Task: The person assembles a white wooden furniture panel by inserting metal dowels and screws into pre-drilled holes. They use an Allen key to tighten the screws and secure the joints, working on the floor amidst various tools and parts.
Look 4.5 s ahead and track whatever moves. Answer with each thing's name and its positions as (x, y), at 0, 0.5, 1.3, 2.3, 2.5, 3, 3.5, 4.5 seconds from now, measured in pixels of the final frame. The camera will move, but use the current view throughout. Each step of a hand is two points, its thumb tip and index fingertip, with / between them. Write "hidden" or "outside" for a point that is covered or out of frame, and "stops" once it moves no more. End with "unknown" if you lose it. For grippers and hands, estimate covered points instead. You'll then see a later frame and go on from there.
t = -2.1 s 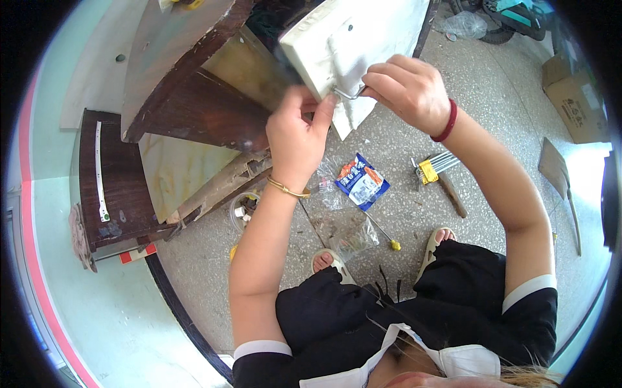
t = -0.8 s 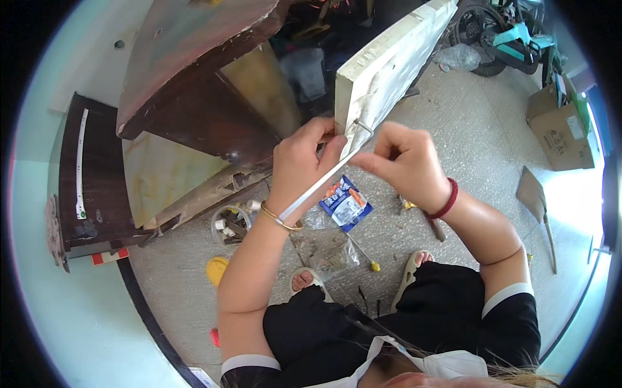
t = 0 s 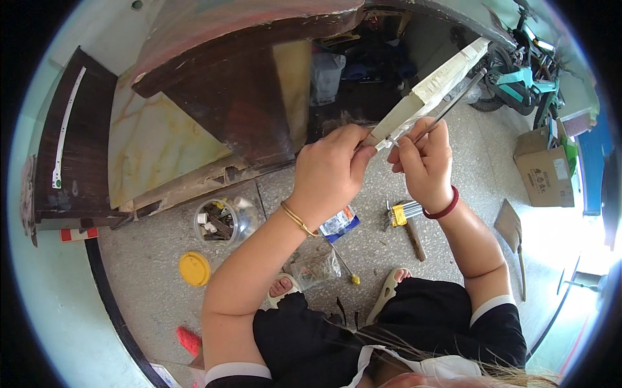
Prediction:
white wooden cabinet door: (428, 94) (401, 94) (377, 81) stops
long silver Allen key: (442, 113) (469, 132) (418, 199) (457, 211) (454, 223) (438, 217) hidden hidden
Allen key set in yellow holder: (404, 212) (404, 212) (404, 212) (405, 207) (396, 206) (398, 216) (385, 213) (359, 206)
left hand: (369, 151)/(363, 140) (364, 139)/(360, 119) (375, 226)/(366, 216) (407, 204)/(407, 198) (398, 212)/(400, 198) (397, 225)/(409, 202) (399, 231)/(406, 213) (365, 219)/(357, 202)
right hand: (398, 142)/(408, 136) (444, 163)/(436, 159) (422, 209)/(416, 208) (465, 221)/(466, 216) (452, 225)/(455, 222) (440, 222)/(446, 220) (425, 223)/(431, 221) (381, 236)/(369, 190)

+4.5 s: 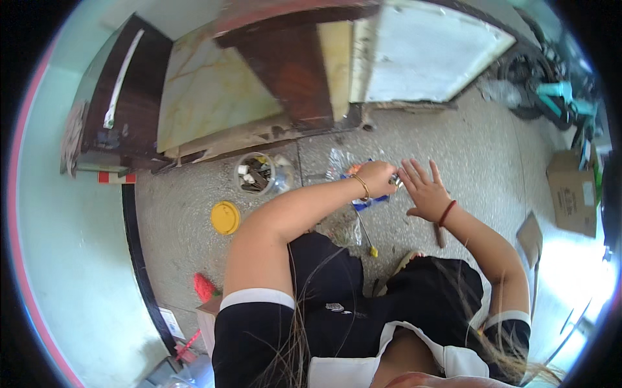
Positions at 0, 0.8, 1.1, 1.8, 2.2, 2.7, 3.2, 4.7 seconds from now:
Allen key set in yellow holder: (395, 179) (240, 178) (227, 182) hidden hidden hidden hidden hidden
yellow-green marbled cabinet flap: (209, 97) (209, 97) (215, 105) (217, 108) (218, 110) (238, 107) (222, 97) (222, 97)
clear plastic bag of screws: (344, 230) (344, 230) (344, 230) (344, 230) (344, 230) (344, 230) (344, 230) (320, 214)
left hand: (397, 192)/(393, 176) (259, 199)/(261, 196) (240, 199)/(243, 199) (210, 96)/(211, 95) (208, 159)/(204, 155) (213, 126)/(222, 132) (275, 203)/(274, 205) (300, 225)/(307, 219)
right hand: (409, 212)/(405, 165) (289, 123)/(286, 127) (280, 91)/(271, 96) (218, 31)/(219, 53) (270, 77)/(264, 96) (266, 119)/(270, 126) (370, 236)/(369, 216) (335, 230)/(332, 224)

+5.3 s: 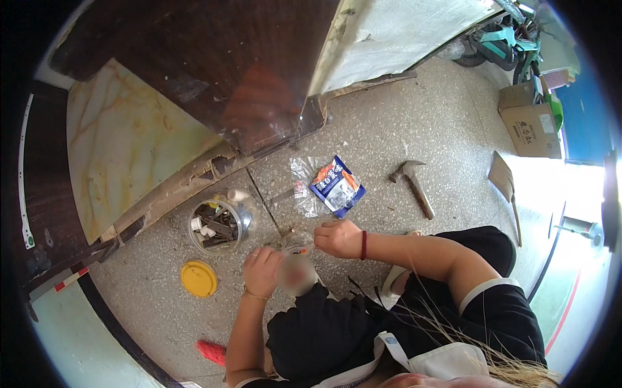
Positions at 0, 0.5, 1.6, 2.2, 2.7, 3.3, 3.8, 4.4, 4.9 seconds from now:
clear plastic bag of screws: (297, 242) (298, 240) (306, 235) (307, 242) (226, 234) (215, 219) (230, 219) (230, 219) hidden
yellow-handled screwdriver: (357, 238) (357, 238) (357, 238) (357, 238) (357, 238) (362, 237) (320, 227) (317, 218) hidden
yellow jar lid: (198, 278) (198, 278) (198, 278) (198, 278) (198, 278) (198, 278) (198, 278) (212, 244) (224, 223)
clear plastic jar of hardware: (221, 222) (221, 222) (221, 222) (221, 222) (221, 222) (221, 222) (221, 222) (221, 222) (246, 216)
left hand: (284, 259)/(282, 256) (293, 254)/(290, 252) (306, 249)/(305, 245) (301, 258)/(297, 255) (222, 255)/(219, 254) (236, 236)/(218, 225) (215, 242)/(200, 236) (234, 252)/(182, 232) (243, 244)/(216, 196)
right hand: (323, 247)/(323, 242) (315, 249)/(315, 245) (318, 245)/(321, 241) (329, 261)/(326, 255) (263, 233)/(254, 230) (355, 236)/(366, 226) (314, 236)/(319, 233) (307, 228)/(310, 229) (258, 237)/(254, 194)

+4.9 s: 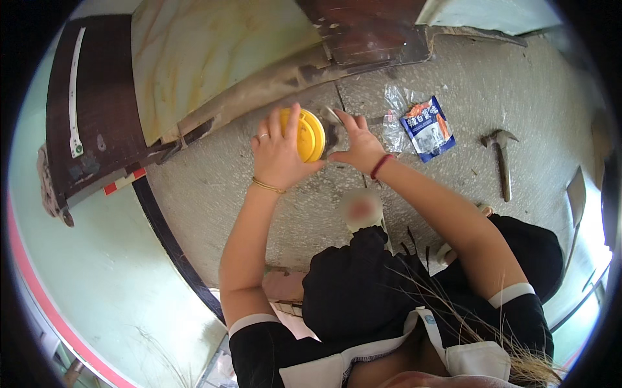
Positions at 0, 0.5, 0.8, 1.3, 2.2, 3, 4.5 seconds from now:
yellow jar lid: (301, 135) (305, 133) (308, 145) (296, 138) (283, 145) (284, 171) (211, 176)
clear plastic jar of hardware: (327, 133) (331, 129) (333, 140) (324, 135) (269, 160) (233, 209) (192, 206)
left hand: (317, 162)/(297, 106) (318, 153)/(292, 106) (312, 167)/(310, 119) (306, 159)/(271, 113) (281, 142)/(269, 127) (273, 173)/(299, 155) (86, 182)/(87, 181)
right hand: (334, 158)/(339, 113) (326, 167)/(322, 110) (326, 167)/(316, 113) (327, 166)/(313, 111) (311, 163)/(280, 110) (286, 194)/(271, 129) (232, 176)/(212, 138)

